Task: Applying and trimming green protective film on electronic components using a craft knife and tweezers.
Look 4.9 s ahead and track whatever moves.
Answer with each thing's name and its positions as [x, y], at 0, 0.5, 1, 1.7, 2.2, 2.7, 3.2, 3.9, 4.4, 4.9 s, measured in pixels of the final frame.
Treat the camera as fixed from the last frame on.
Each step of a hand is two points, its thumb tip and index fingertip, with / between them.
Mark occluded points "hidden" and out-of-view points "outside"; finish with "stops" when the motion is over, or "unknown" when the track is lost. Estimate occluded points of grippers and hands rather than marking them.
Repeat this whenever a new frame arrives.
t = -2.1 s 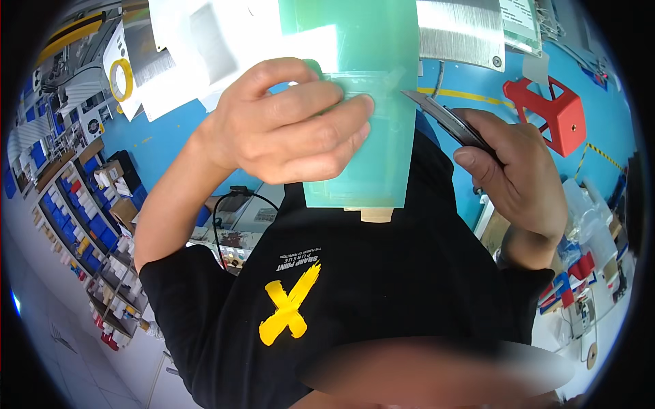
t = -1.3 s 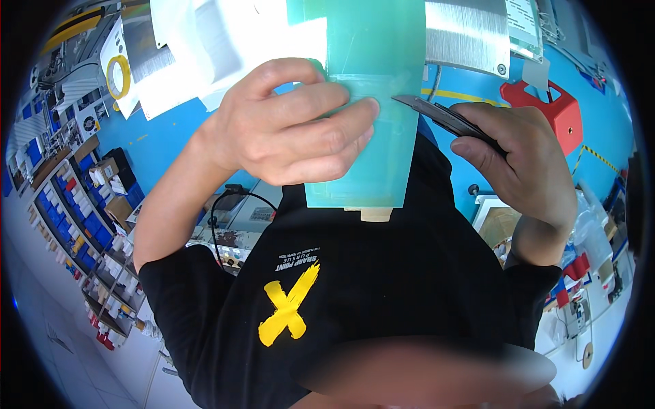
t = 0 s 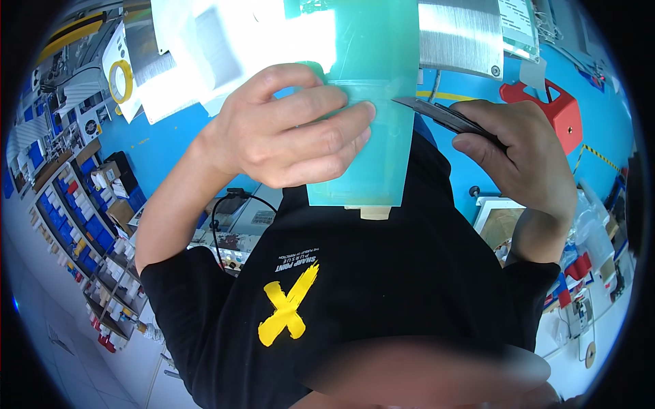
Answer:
green translucent sheet: [362, 94] [361, 88] [375, 112] [377, 115] [374, 119] [373, 114] [373, 114] [374, 101] [369, 80] outside
black craft knife: [452, 121] [442, 120] [441, 120] [447, 125] [425, 124] [431, 115] [427, 117] [450, 119] [426, 144] hidden
left hand: [347, 125]/[346, 129] [335, 120]/[352, 119] [351, 91]/[378, 82] [349, 90]/[369, 87] [357, 92]/[366, 91] [358, 92]/[368, 90] [355, 88]/[365, 89] [346, 83]/[352, 86] [341, 121]/[336, 131] unknown
right hand: [457, 141]/[456, 115] [444, 142]/[447, 113] [447, 141]/[445, 110] [447, 152]/[448, 109] [447, 148]/[440, 109] [457, 138]/[444, 100] [450, 139]/[442, 103] [450, 145]/[460, 108] [411, 135]/[404, 127] unknown

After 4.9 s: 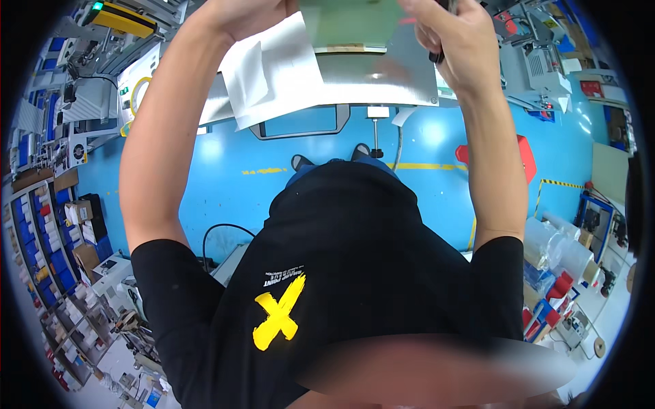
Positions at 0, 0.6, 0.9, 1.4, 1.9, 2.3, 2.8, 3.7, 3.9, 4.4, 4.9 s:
green translucent sheet: [350, 20] [350, 13] [351, 11] [351, 9] [371, 26] [363, 135] [354, 123] stops
black craft knife: [442, 31] [429, 21] [431, 19] [435, 14] [469, 47] [446, 137] [421, 144] [420, 141] [414, 138] [406, 139] [409, 132]
left hand: outside outside outside outside [366, 13]/outside [345, 129]/[347, 129] [348, 153]/[339, 151] stops
right hand: outside outside outside outside [424, 39]/[422, 31] [398, 135]/[398, 124] [383, 147]/[381, 134] [420, 150]/[417, 136] [419, 152]/[419, 135] [416, 148]/[419, 135] [422, 139]/[424, 128]

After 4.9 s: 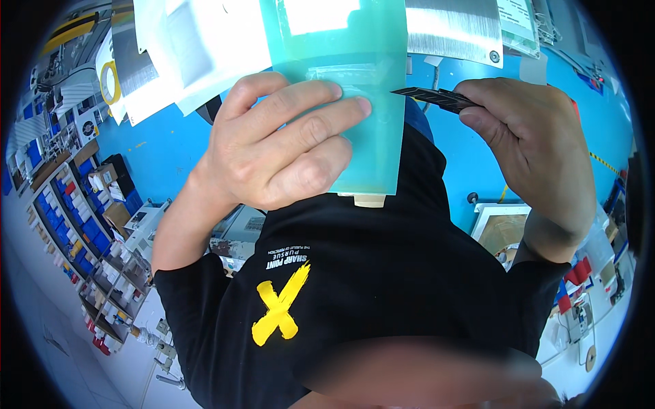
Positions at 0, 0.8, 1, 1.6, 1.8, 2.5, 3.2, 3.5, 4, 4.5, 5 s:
black craft knife: [445, 99] [502, 85] [500, 74] [462, 26] outside [589, 73] [542, 48] [548, 55] [572, 91] [526, 103] [477, 130]
left hand: [333, 132]/[322, 146] [238, 147]/[228, 148] [202, 125]/[177, 133] [177, 116]/[188, 100] [216, 79]/[236, 68] [181, 130]/[156, 117] [255, 141]/[240, 137] [252, 141]/[236, 139] [153, 78]/[138, 77] outside [140, 13]/[132, 1]
right hand: [465, 116]/[471, 94] [501, 94]/[490, 97] [500, 84]/[486, 84] [390, 55]/[401, 17] [294, 77]/[290, 17] [540, 47]/[561, 55] [522, 43]/[531, 49] [527, 46]/[535, 52] [556, 63]/[559, 62] [495, 91]/[503, 76] [426, 124]/[428, 98]

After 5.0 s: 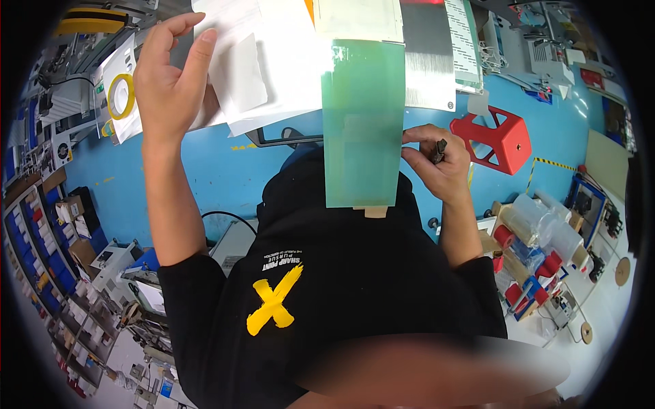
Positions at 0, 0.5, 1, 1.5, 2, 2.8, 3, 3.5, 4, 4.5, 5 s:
green translucent sheet: [363, 123] [402, 127] outside outside outside outside outside outside outside outside outside
black craft knife: [439, 151] [490, 116] outside outside outside outside outside [442, 3] outside [456, 1] [474, 41]
white translucent paper sheet: [261, 61] [263, 46] [265, 42] [259, 33] [255, 5] [283, 14] [274, 10] [253, 18] [265, 56] stops
left hand: [210, 33]/[200, 18] [209, 46]/[199, 31] [229, 13]/outside outside outside outside outside outside outside outside outside
right hand: [403, 152]/[407, 134] [440, 97]/[445, 99] outside outside outside outside outside outside outside outside [428, 23]/[429, 17]

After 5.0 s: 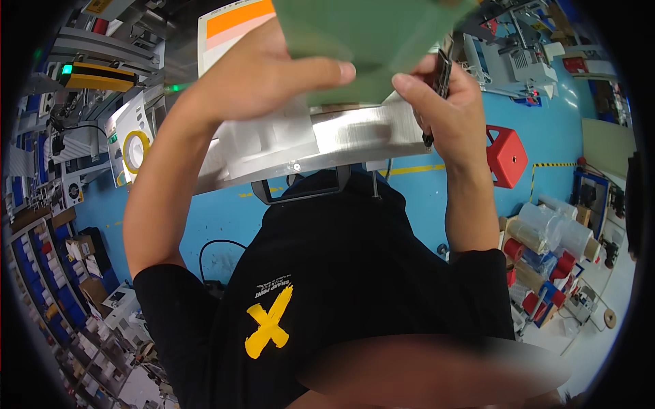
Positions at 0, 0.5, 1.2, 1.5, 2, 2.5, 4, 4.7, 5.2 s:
green translucent sheet: [363, 43] [359, 192] [353, 182] [356, 185] [356, 77] [349, 71] [351, 182] stops
black craft knife: [439, 87] [432, 180] [414, 179] [423, 177] [461, 103] [455, 93] [399, 180] [393, 179] [387, 184]
left hand: [343, 73]/[353, 54] [347, 202]/[368, 187] [333, 200]/[358, 184] [337, 200]/[367, 180] [308, 46]/[345, 20] [323, 17]/[351, 7] [328, 197]/[355, 190] [325, 196]/[351, 192] [329, 195]/[347, 194]
right hand: [396, 80]/[398, 72] [399, 179]/[395, 167] [386, 189]/[380, 180] [402, 185]/[392, 175] [436, 95]/[416, 75] [431, 89]/[412, 71] [402, 191]/[406, 172] [403, 189]/[406, 170] [396, 193]/[399, 175]

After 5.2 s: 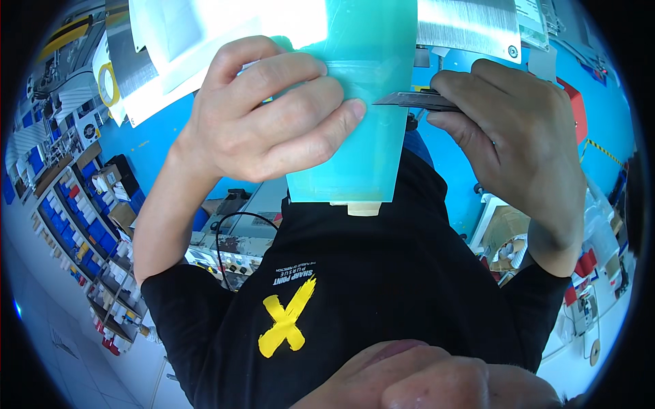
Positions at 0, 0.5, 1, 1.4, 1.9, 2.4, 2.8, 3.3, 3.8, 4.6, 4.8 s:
black craft knife: [428, 100] [442, 90] [443, 93] [447, 96] [443, 94] [437, 90] [435, 89] [446, 98] [447, 95] stops
right hand: [443, 119]/[452, 89] [457, 112]/[467, 79] [456, 115]/[467, 82] [461, 118]/[470, 84] [456, 117]/[465, 86] [455, 113]/[462, 81] [443, 110]/[451, 73] [464, 120]/[473, 90] [464, 118]/[474, 90] [455, 112]/[463, 81] [456, 111]/[462, 80]

